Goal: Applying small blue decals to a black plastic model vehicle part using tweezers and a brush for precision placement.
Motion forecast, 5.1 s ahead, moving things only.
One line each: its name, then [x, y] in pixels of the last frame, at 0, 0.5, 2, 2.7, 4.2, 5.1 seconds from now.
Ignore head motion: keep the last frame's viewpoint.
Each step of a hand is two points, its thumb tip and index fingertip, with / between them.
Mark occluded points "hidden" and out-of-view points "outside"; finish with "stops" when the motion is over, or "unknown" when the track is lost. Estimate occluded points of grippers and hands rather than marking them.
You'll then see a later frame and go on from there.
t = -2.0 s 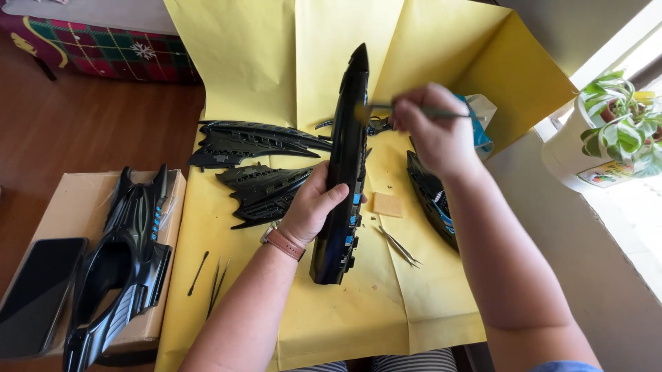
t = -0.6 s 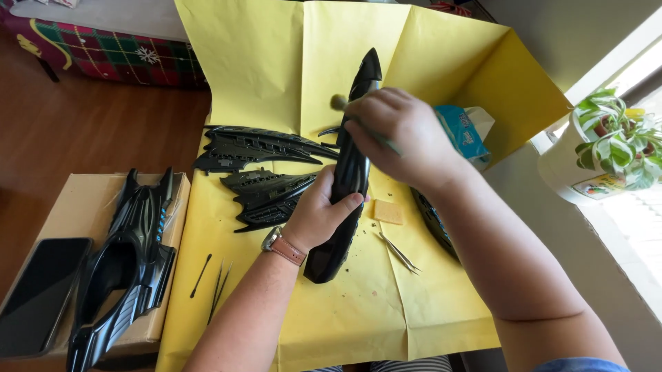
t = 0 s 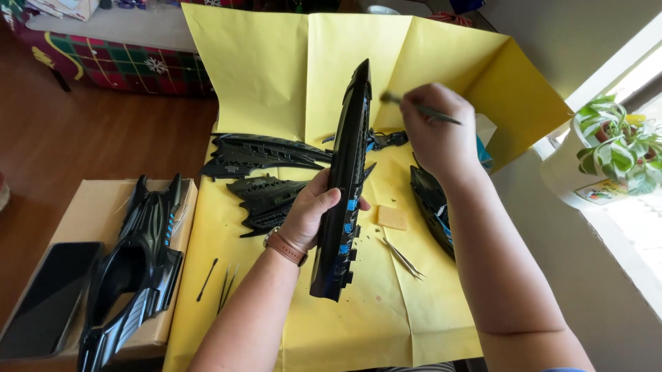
long black model hull part with blue decals: [346, 184] [343, 186] [330, 170] [313, 164] [332, 174] [331, 175]
green-handled brush: [422, 110] [420, 127] [394, 277] [401, 278] [349, 131] [358, 154]
left hand: [342, 192]/[350, 180] [335, 191]/[345, 178] [335, 181]/[337, 166] [322, 171]/[317, 159] [306, 178]/[343, 164] [355, 202]/[347, 180]
right hand: [407, 103]/[407, 99] [393, 132]/[393, 133] [372, 280]/[372, 277] [380, 275]/[380, 273] [328, 138]/[338, 134] [337, 165]/[338, 177]

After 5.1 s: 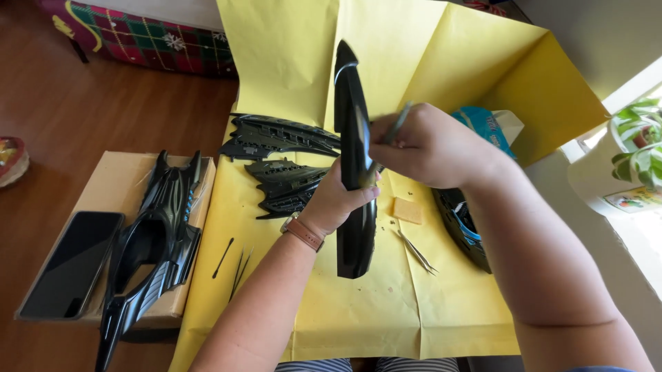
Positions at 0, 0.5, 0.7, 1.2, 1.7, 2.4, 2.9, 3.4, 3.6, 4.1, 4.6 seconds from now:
long black model hull part with blue decals: [355, 160] [374, 171] [380, 171] [372, 160] [343, 155] [339, 167] [329, 160] [377, 153] [376, 152] [374, 159] [373, 151]
green-handled brush: [389, 139] [419, 68] [421, 64] [430, 73] [468, 188] [451, 259] [469, 269] stops
left hand: [378, 190]/[371, 167] [391, 206]/[387, 183] [393, 206]/[388, 180] [388, 207]/[385, 185] [354, 165]/[361, 156] [330, 158]/[344, 156] [326, 155]/[333, 144] [392, 178]/[372, 153] [391, 189]/[371, 164] [379, 192]/[368, 164] [378, 188]/[368, 163]
right hand: [367, 149]/[366, 161] [417, 65]/[409, 67] [406, 65]/[408, 61] [450, 67]/[440, 67] [455, 186]/[448, 181] [460, 273]/[444, 254] [399, 203]/[398, 213] [360, 235]/[364, 218] [369, 248]/[369, 218] [426, 193]/[413, 194] [408, 188]/[402, 197]

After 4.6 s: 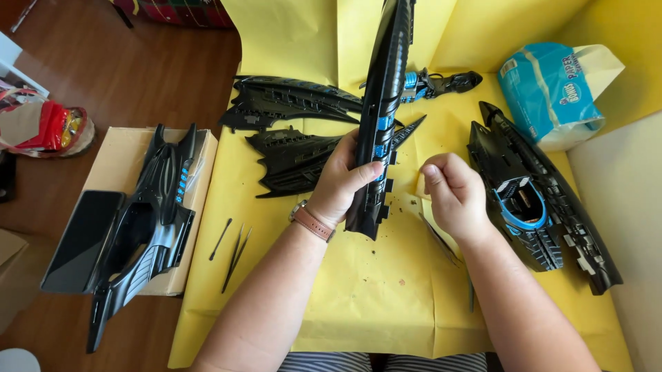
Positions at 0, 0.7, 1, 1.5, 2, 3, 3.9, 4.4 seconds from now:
long black model hull part with blue decals: [381, 119] [334, 92] [298, 120] [268, 162] [272, 169] [334, 205] [342, 226] [348, 266]
left hand: [384, 168]/[377, 135] [353, 146]/[330, 96] [311, 177]/[290, 116] [278, 235]/[261, 172] [269, 243]/[252, 174] [316, 279]/[314, 207] [301, 297]/[316, 229] [297, 314]/[326, 254]
right hand: [429, 164]/[422, 176] [447, 153]/[448, 148] [394, 200]/[390, 177] [348, 281]/[346, 217] [317, 274]/[323, 213] [360, 281]/[362, 220] [403, 286]/[399, 274] [444, 255]/[445, 242]

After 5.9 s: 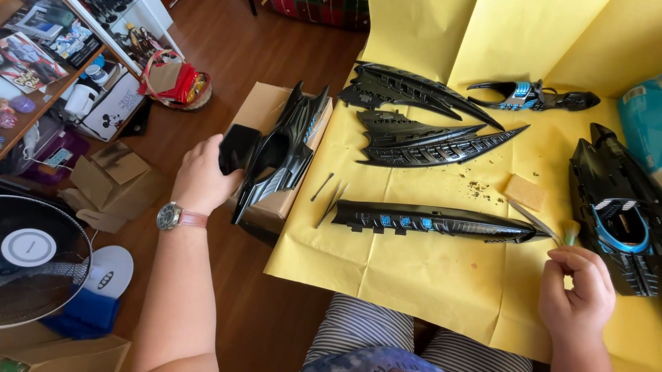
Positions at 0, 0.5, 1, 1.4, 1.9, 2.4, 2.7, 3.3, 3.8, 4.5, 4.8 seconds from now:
long black model hull part with blue decals: [440, 221] [440, 221] [440, 221] [440, 221] [440, 221] [440, 221] [456, 225] [439, 216] [464, 140] [464, 122] [466, 115]
silver curved tweezers: [534, 220] [534, 220] [534, 220] [534, 220] [534, 220] [534, 220] [534, 220] [532, 218] [534, 216] [513, 174] [503, 180]
left hand: [240, 171]/[221, 136] [241, 158]/[222, 139] [243, 159]/[216, 131] [235, 174]/[205, 142] [233, 176]/[203, 145] [334, 243]/[345, 235] [445, 244]/[468, 209] [428, 234]/[434, 203] [471, 179]/[469, 134] [471, 110]/[464, 119] [485, 121]/[463, 100]
right hand: [561, 258]/[552, 257] [557, 260]/[548, 257] [553, 259]/[545, 258] [551, 260]/[543, 259] [549, 259]/[542, 259] [587, 284]/[567, 287] [588, 264]/[585, 262] [556, 220]/[550, 221] [541, 224]/[536, 206] [526, 168]/[513, 162] [511, 173]/[499, 168]

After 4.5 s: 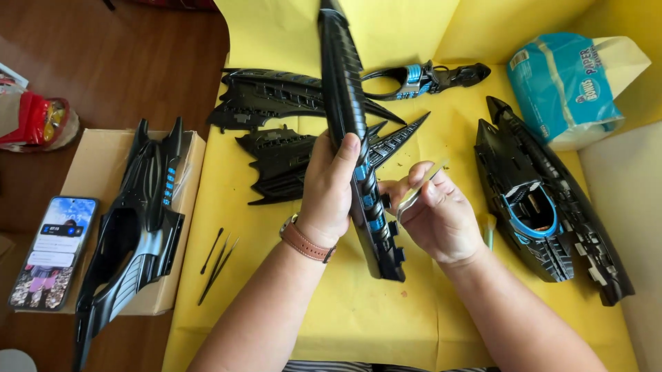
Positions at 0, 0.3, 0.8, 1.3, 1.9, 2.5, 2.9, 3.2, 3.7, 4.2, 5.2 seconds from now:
long black model hull part with blue decals: [352, 139] [350, 132] [373, 128] [352, 129] [359, 131] [357, 132] [357, 131] [356, 131] [364, 131] stops
silver curved tweezers: [419, 188] [411, 194] [428, 184] [454, 173] [438, 188] [439, 188] [436, 188] [438, 188] [448, 189] [448, 192] [443, 197]
left hand: [352, 131]/[351, 136] [370, 143]/[342, 116] [391, 170]/[363, 130] [377, 167]/[350, 120] [386, 162]/[354, 121] [383, 159]/[359, 124] [384, 159]/[360, 123] [383, 160]/[358, 123] [378, 163]/[363, 126] [381, 163]/[366, 129] [382, 164]/[367, 130]
right hand: [428, 187]/[413, 181] [414, 193]/[402, 188] [433, 186]/[421, 176] [462, 168]/[443, 169] [437, 189]/[431, 181] [443, 189]/[435, 183] [442, 189]/[431, 183] [443, 189]/[432, 181] [453, 192]/[444, 186] [454, 192]/[445, 189] [446, 197]/[437, 194]

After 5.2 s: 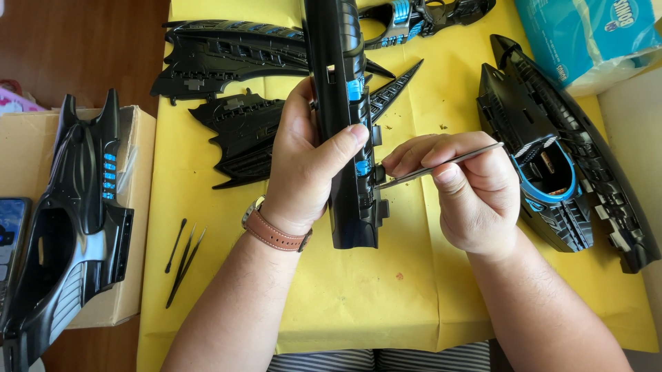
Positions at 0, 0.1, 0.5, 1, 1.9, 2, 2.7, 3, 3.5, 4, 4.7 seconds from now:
long black model hull part with blue decals: [341, 91] [343, 93] [341, 92] [340, 92] [350, 98] [350, 99] [344, 95] [336, 90] [301, 82] stops
silver curved tweezers: [441, 165] [440, 163] [441, 161] [439, 163] [434, 159] [432, 159] [437, 158] [442, 164] [441, 202] [434, 203] [437, 173]
left hand: [360, 128]/[339, 85] [364, 130]/[341, 88] [362, 129]/[341, 88] [363, 128]/[340, 86] [371, 137]/[349, 89] [373, 137]/[347, 91] [367, 133]/[345, 88] [357, 127]/[336, 82] [326, 114]/[314, 87] [324, 113]/[316, 83] [326, 114]/[302, 74]
right hand: [444, 167]/[432, 164] [444, 165]/[433, 162] [445, 163]/[433, 161] [444, 166]/[431, 164] [431, 159]/[422, 162] [430, 159]/[421, 162] [439, 159]/[426, 161] [446, 168]/[435, 163] [416, 202]/[429, 194] [414, 203]/[420, 198] [423, 183]/[433, 168]

